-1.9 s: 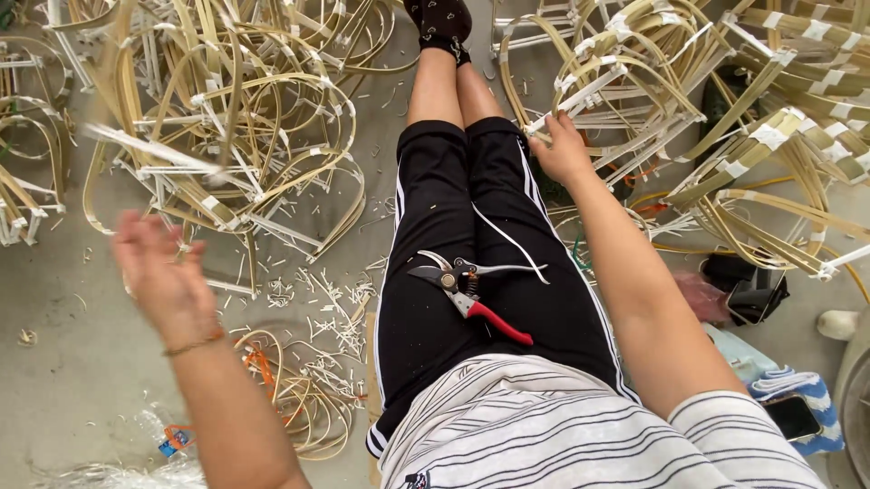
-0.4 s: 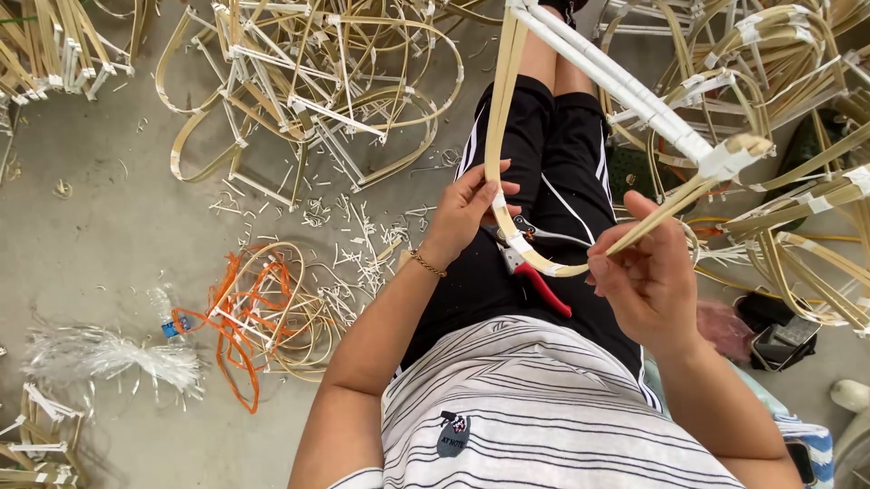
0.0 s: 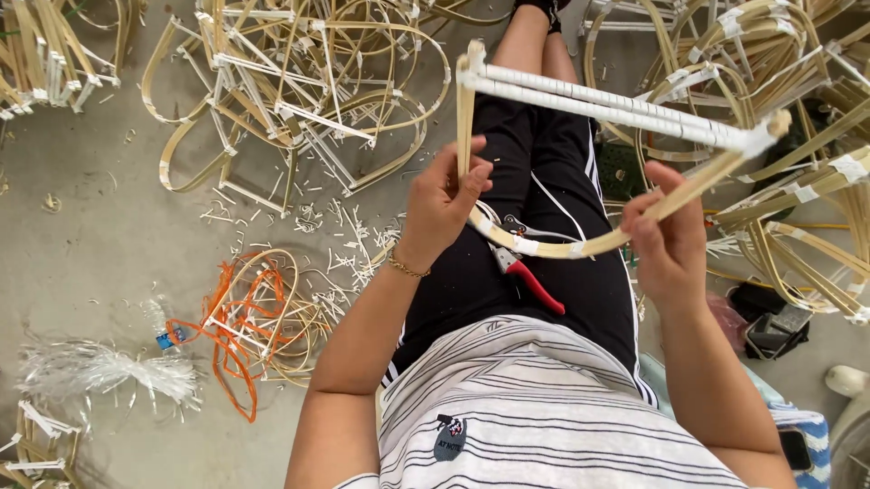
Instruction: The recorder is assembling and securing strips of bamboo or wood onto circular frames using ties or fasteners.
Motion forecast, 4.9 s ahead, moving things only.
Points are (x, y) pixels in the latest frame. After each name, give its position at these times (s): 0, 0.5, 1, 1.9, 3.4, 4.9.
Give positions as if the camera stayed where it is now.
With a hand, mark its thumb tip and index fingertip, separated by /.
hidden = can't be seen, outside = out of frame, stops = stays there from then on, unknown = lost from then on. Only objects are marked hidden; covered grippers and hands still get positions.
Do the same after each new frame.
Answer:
red-handled pruning shears: (514, 258) (514, 258) (514, 258) (514, 258) (547, 239) (554, 277)
U-shaped bamboo frame with white crossbars: (598, 149) (633, 185) (574, 190) (553, 209) (428, 282) (466, 333)
left hand: (483, 170)/(482, 144) (507, 212)/(511, 153) (466, 162)/(455, 145) (451, 148)/(453, 123) (480, 215)/(498, 205) (511, 250)/(525, 250)
right hand: (638, 220)/(655, 171) (649, 206)/(654, 163) (622, 239)/(643, 185) (602, 270)/(622, 216) (570, 276)/(575, 227) (561, 321)/(554, 274)

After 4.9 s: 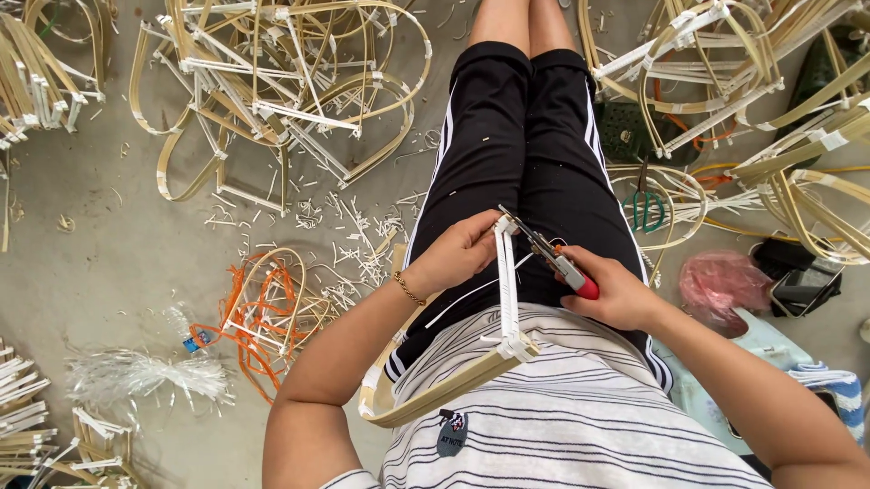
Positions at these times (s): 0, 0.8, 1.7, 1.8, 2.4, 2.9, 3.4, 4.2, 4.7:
red-handled pruning shears: (555, 258) (517, 258) stops
U-shaped bamboo frame with white crossbars: (462, 326) (572, 133) (545, 157) (539, 155) outside outside hidden hidden hidden
U-shaped bamboo frame with white crossbars: hidden hidden hidden hidden hidden (703, 64) (743, 101) (512, 194) (600, 153)
left hand: (503, 237)/(519, 235) (459, 164)/(453, 121) (443, 191)/(454, 158) (440, 190)/(457, 161) (267, 42)/(247, 25) (443, 206)/(451, 199) (484, 191)/(495, 183) (454, 176)/(465, 163) (486, 200)/(504, 185)
right hand: (564, 304)/(554, 256) (616, 194)/(612, 160) (604, 258)/(628, 204) (602, 262)/(623, 205) (652, 176)/(674, 147) (621, 120)/(638, 92) (678, 209)/(692, 218) (554, 309)/(555, 262) (626, 265)/(633, 206)

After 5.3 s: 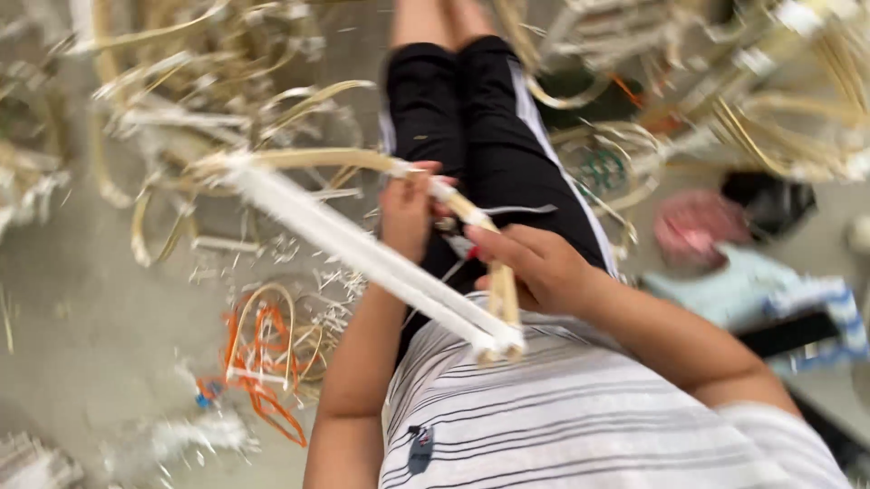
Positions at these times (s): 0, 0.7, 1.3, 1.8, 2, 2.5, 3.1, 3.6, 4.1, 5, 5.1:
green-handled scissors: (598, 167) (598, 167) (600, 161) (532, 207) (531, 210) (547, 186) stops
U-shaped bamboo frame with white crossbars: (387, 231) (414, 92) (534, 128) (423, 103) (433, 100) (479, 86) (502, 175) (494, 193) (485, 208) stops
left hand: (425, 174)/(435, 167) (438, 176)/(452, 172) (462, 203)/(473, 182) (470, 190)/(485, 170) (472, 192)/(487, 172) (450, 193)/(454, 174) (383, 180)/(371, 162) (380, 183)/(357, 159) (354, 191)/(332, 169) (370, 204)/(338, 170) (382, 215)/(346, 171)
right hand: (484, 279)/(474, 233) (622, 237)/(626, 241) (596, 176)/(608, 145) (520, 222)/(521, 181) (520, 221)/(525, 191) (544, 230)/(539, 156) (540, 235)/(531, 195) (539, 250)/(532, 210) (530, 269)/(523, 231) (532, 232)/(523, 202) (535, 228)/(526, 195)

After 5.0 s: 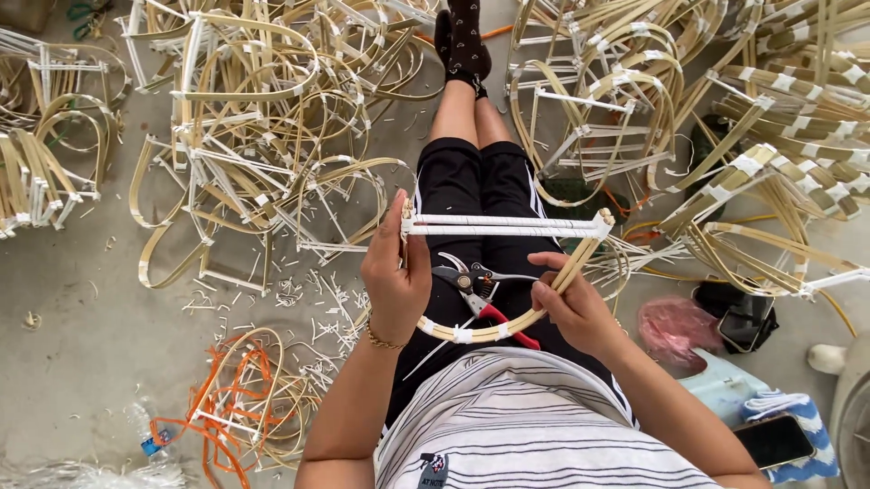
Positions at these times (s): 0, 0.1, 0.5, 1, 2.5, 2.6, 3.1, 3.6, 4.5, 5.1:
red-handled pruning shears: (478, 292) (478, 292) (478, 292) (478, 292) (478, 292) (478, 292) (478, 292) (478, 292) (549, 280) (530, 305)
U-shaped bamboo frame with white crossbars: (500, 261) (503, 261) (516, 253) (495, 252) (500, 335) (501, 337) (467, 336) (464, 328) (414, 380) (477, 394)
left hand: (415, 226)/(399, 190) (422, 238)/(402, 194) (423, 238)/(426, 195) (403, 222)/(408, 193) (486, 331)/(494, 328) (487, 333)/(491, 331) (492, 339)/(491, 330) (493, 315)/(483, 309) (433, 280)/(446, 251) (472, 295)/(488, 278)
right hand: (539, 286)/(534, 259) (542, 283)/(536, 254) (544, 276)/(540, 250) (535, 286)/(531, 258) (525, 330)/(531, 355) (521, 333)/(534, 356) (518, 327)/(538, 343) (513, 301)/(529, 320) (551, 339)/(537, 308) (551, 356)/(524, 290)

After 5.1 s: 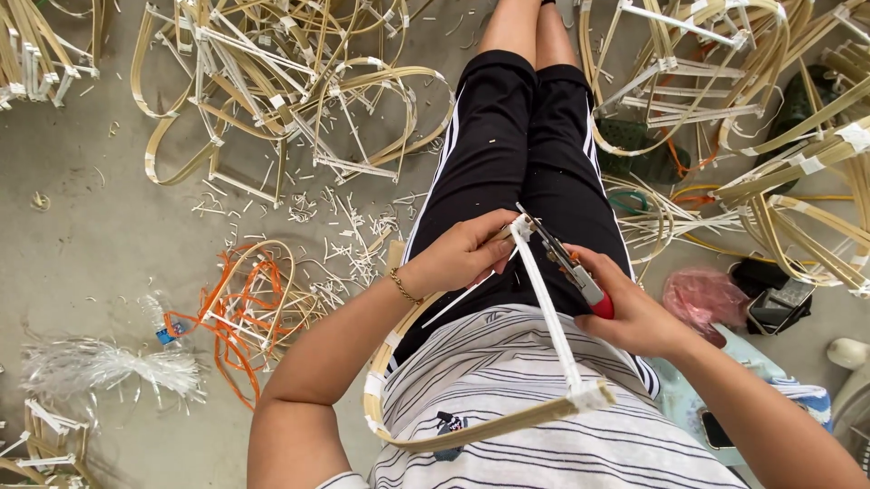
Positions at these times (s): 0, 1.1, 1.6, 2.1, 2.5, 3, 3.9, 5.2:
red-handled pruning shears: (568, 265) (506, 269) stops
U-shaped bamboo frame with white crossbars: hidden (664, 80) (609, 176) (612, 195) (583, 173) (565, 190) (628, 145) (587, 164)
left hand: (509, 244)/(530, 228) (415, 180)/(420, 178) (499, 172)/(474, 125) (526, 190)/(534, 173) (493, 172)/(504, 152) (499, 172)/(507, 151) (496, 188)/(498, 164) (517, 240)/(511, 201)
right hand: (580, 322)/(566, 248) (679, 119)/(736, 92) (666, 255)/(656, 258) (657, 325)/(640, 319) (652, 301)/(644, 292) (632, 333)/(634, 315) (692, 242)/(708, 215) (689, 218)/(677, 185)

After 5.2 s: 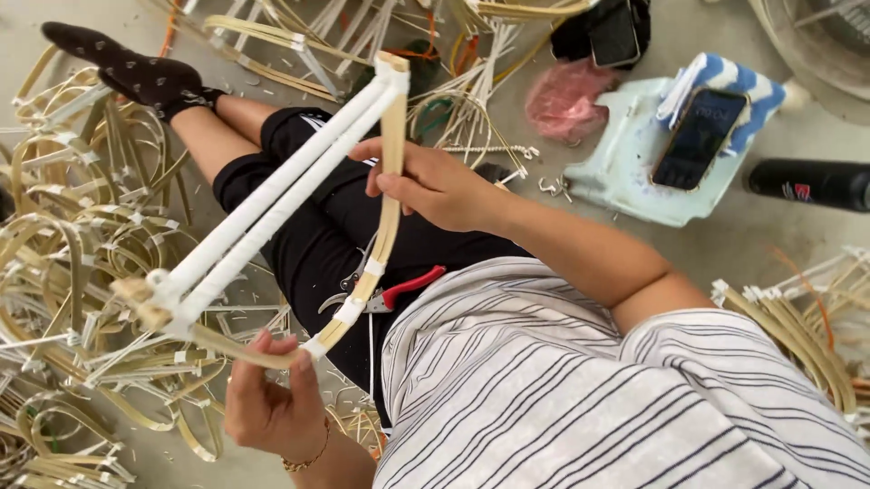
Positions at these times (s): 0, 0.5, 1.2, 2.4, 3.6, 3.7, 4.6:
U-shaped bamboo frame with white crossbars: (292, 224) (412, 218) (422, 224) outside hidden hidden hidden
U-shaped bamboo frame with white crossbars: hidden hidden hidden hidden (267, 84) (276, 86) (271, 253)
left hand: (301, 344)/(259, 336) (366, 345)/(318, 334) (367, 359)/(315, 349) (83, 354)/(84, 352) (343, 270)/(308, 264) (344, 273)/(309, 265) (213, 317)/(233, 294)
right hand: (382, 177)/(359, 153) (407, 180)/(378, 153) (422, 183)/(394, 165) (424, 153)/(414, 117) (311, 113)/(313, 89) (326, 110)/(326, 93) (395, 207)/(375, 213)

